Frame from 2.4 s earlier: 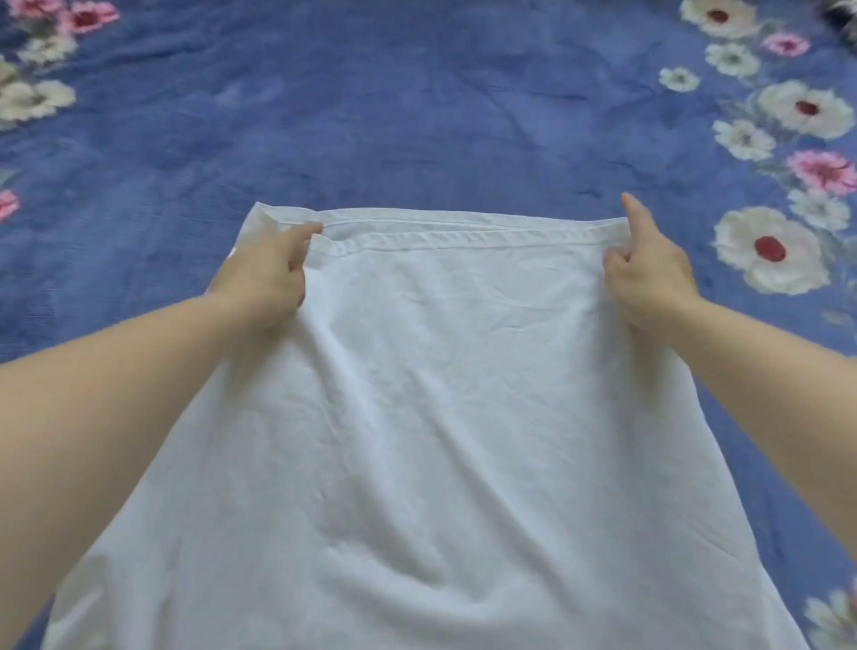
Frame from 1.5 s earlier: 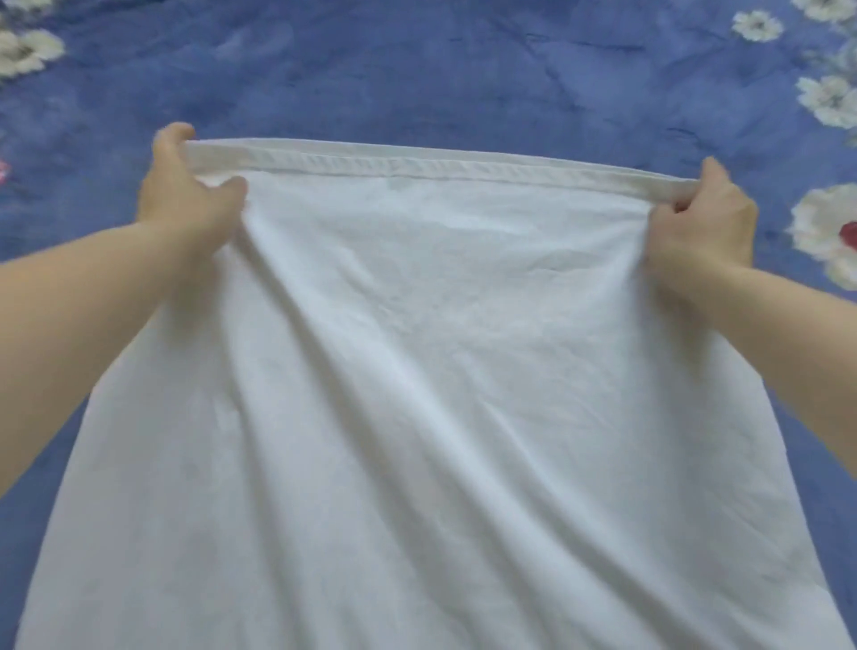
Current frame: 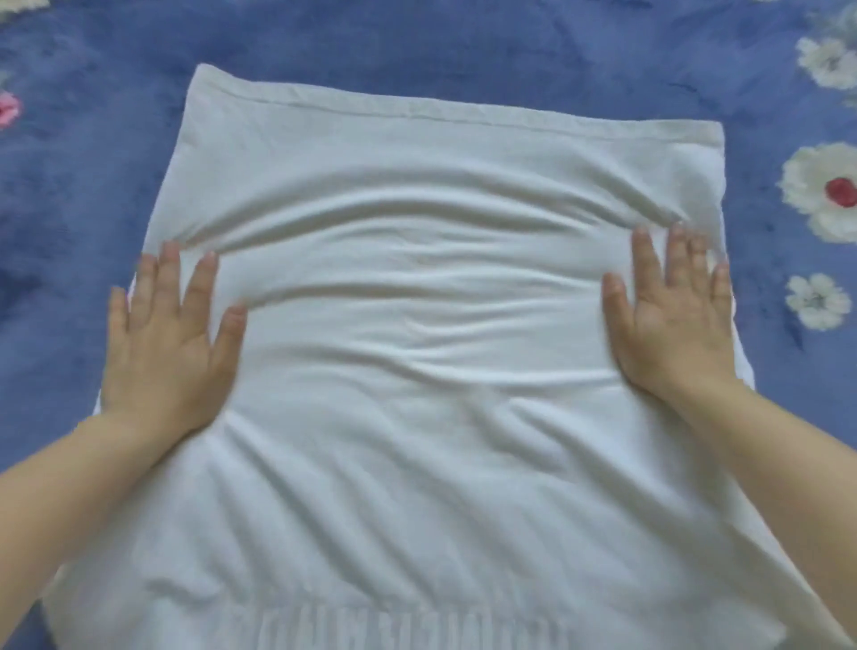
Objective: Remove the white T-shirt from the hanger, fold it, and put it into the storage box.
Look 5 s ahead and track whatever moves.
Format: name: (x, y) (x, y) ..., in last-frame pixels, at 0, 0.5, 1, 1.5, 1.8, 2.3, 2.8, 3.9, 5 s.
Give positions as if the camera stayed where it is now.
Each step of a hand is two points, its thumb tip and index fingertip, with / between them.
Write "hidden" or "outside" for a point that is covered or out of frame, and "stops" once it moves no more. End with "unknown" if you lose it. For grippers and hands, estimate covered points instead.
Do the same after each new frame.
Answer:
white sleeveless T-shirt: (428, 429) (426, 486) (413, 554) outside outside (456, 624) (462, 442) (402, 649) outside
left hand: (235, 309)/(204, 259) outside/(176, 570) outside outside outside (91, 385)/(52, 390) (300, 243)/(224, 171) outside (288, 541)/(285, 549)
right hand: (614, 277)/(645, 230) (645, 615)/(712, 550) outside outside outside (837, 485)/(833, 476) (687, 323)/(754, 282) outside (611, 572)/(608, 584)

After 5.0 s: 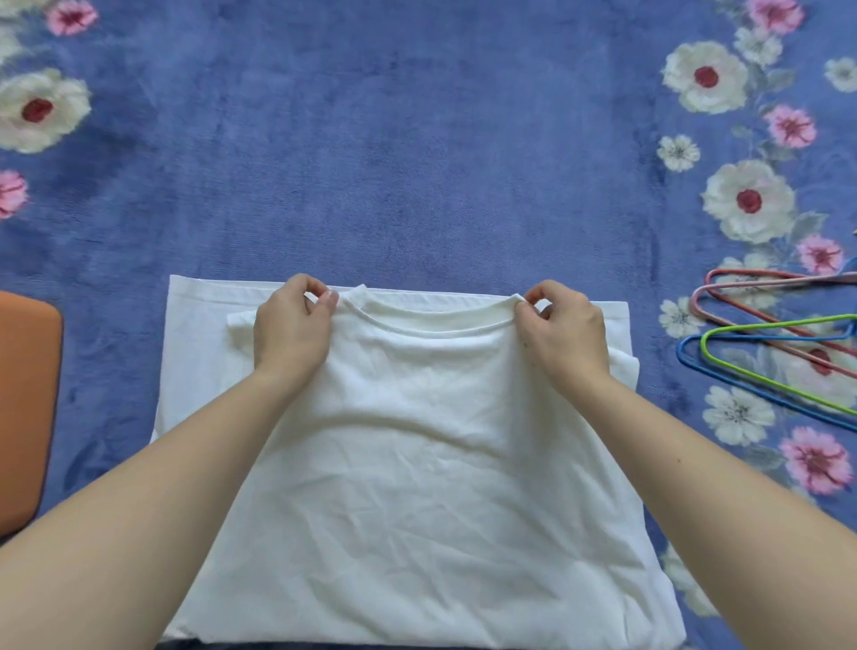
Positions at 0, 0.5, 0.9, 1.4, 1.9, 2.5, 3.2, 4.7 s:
white sleeveless T-shirt: (415, 462) (414, 463) (407, 462) (388, 457) (357, 466) (272, 481) (282, 453) (287, 514)
left hand: (329, 287)/(327, 296) (368, 322)/(347, 287) (368, 382)/(335, 341) (674, 622)/(610, 523) (526, 563)/(547, 547) (188, 628)/(191, 587) (201, 518)/(171, 481) (189, 644)/(202, 624)
right hand: (524, 298)/(524, 309) (492, 329)/(494, 295) (600, 364)/(622, 320) (594, 384)/(609, 391) (545, 366)/(552, 358) (179, 362)/(186, 372) (376, 451)/(426, 438) outside

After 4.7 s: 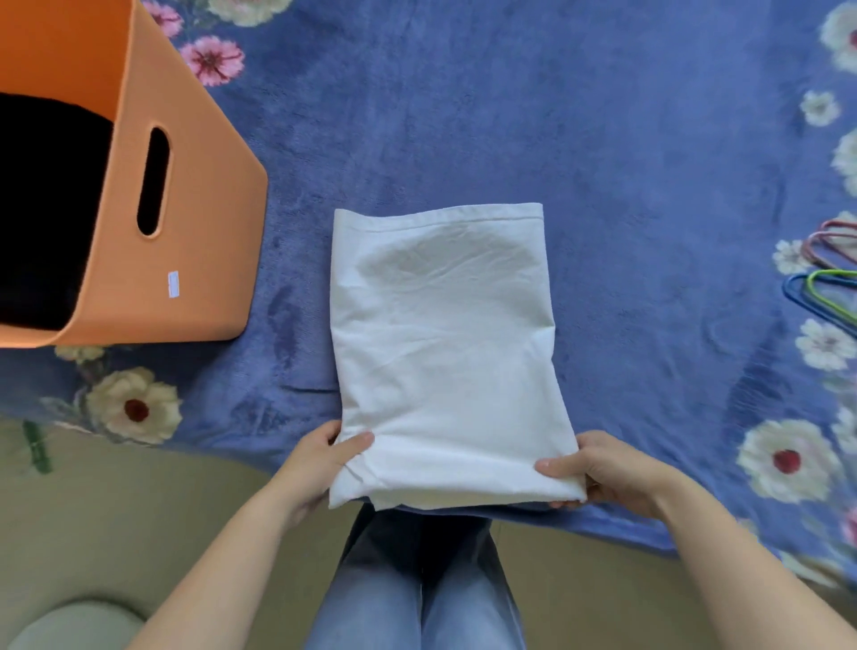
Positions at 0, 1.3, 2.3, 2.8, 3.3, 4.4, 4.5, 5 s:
white sleeveless T-shirt: (449, 359) (444, 254) (443, 255) (451, 274) hidden outside outside outside
left hand: (371, 439)/(371, 432) (317, 248)/(326, 265) (358, 215)/(315, 204) (385, 265)/(376, 272) outside outside (35, 269)/outside (77, 290)/outside
right hand: (535, 483)/(531, 476) (551, 225)/(552, 249) (548, 241)/(558, 286) (563, 264)/(569, 291) outside (17, 162)/outside (14, 171)/outside (17, 184)/outside

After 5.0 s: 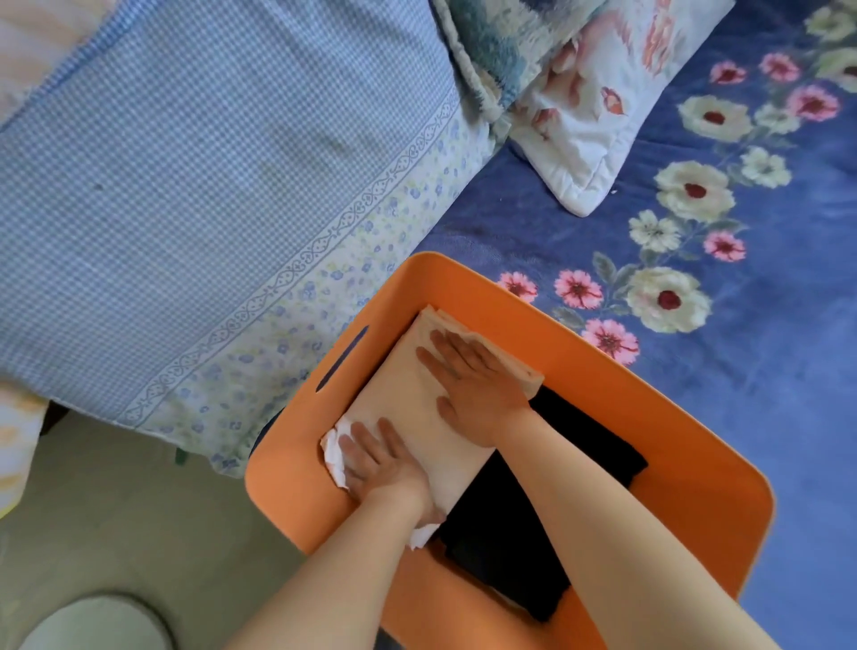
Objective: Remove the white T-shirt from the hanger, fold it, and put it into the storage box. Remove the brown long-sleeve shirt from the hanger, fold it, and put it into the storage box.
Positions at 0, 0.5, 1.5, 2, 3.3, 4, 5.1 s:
white sleeveless T-shirt: (426, 418) (471, 408) stops
left hand: (441, 505)/(374, 419) outside/(624, 581) unknown
right hand: (440, 390)/(422, 341) outside unknown

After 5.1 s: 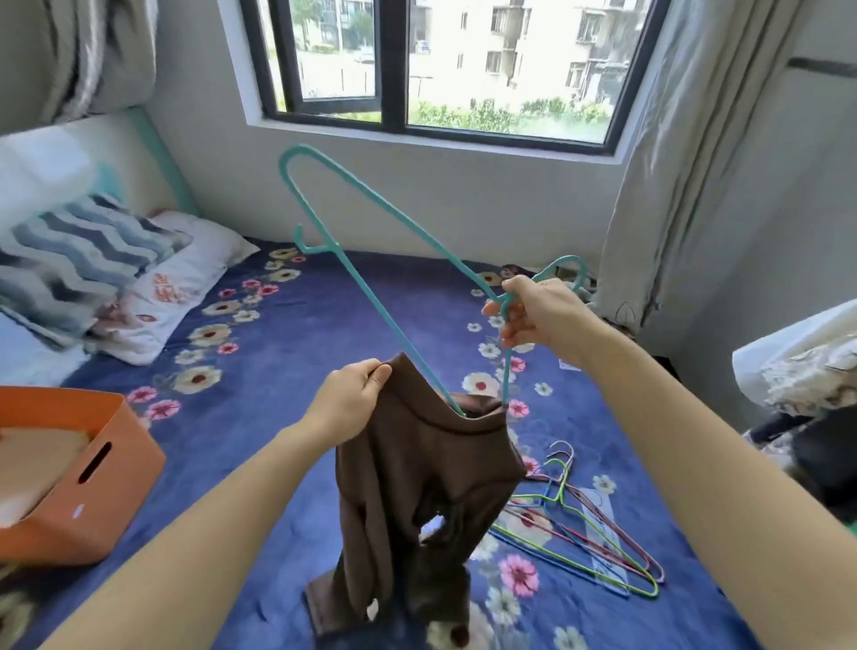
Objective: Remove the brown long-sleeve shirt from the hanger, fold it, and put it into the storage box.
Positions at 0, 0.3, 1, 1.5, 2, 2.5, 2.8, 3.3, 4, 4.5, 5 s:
brown long-sleeve shirt: (422, 489) (402, 514) (420, 470) (350, 431) (319, 346) (332, 272) (341, 419) (349, 483) (358, 487) (348, 489) (355, 475)
teal plastic hanger: (449, 288) (553, 418) (554, 491) (527, 484) stops
left hand: (386, 367)/(381, 390) (399, 381)/(387, 408) (419, 375)/(423, 402) (312, 314)/(321, 337) (203, 256)/(206, 257) (229, 259)/(236, 248) (233, 466)/(251, 445) (223, 576)/(227, 553) (260, 597)/(240, 622) (310, 414)/(301, 405) (303, 391)/(299, 388)
right hand: (506, 287)/(492, 315) (570, 355)/(557, 359) (549, 466)/(563, 454) (411, 422)/(406, 414) (457, 284)/(461, 282) (435, 272)/(437, 262) (413, 479)/(415, 445) (401, 594)/(416, 568) (374, 614)/(383, 622) (409, 434)/(415, 430) (432, 407)/(433, 402)

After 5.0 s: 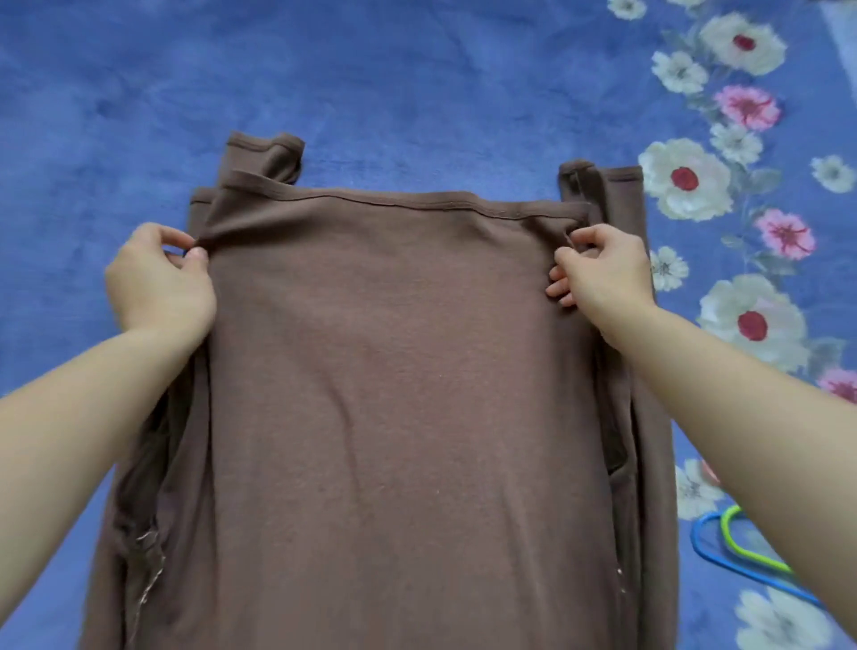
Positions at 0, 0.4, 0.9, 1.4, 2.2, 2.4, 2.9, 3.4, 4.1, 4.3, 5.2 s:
brown long-sleeve shirt: (402, 456) (383, 465) outside (377, 529) (392, 521) (396, 524) (404, 509) (399, 512) (375, 531) (374, 521) (371, 521)
left hand: (188, 244)/(177, 234) (548, 416)/(545, 357) (457, 326)/(514, 338) (424, 378)/(427, 369) (393, 468)/(394, 462) (396, 383)/(409, 370) (311, 294)/(307, 250) (293, 311)/(232, 267) (113, 431)/(102, 408) (171, 386)/(168, 390) (245, 598)/(287, 509)
right hand: (572, 251)/(568, 235) (688, 248)/(692, 272) (667, 166)/(646, 171) outside/(615, 640) (610, 575)/(620, 568) (576, 560)/(595, 564) (559, 542)/(607, 541) (592, 517)/(596, 525) (370, 496)/(368, 403) (280, 454)/(276, 366) (293, 345)/(288, 380)

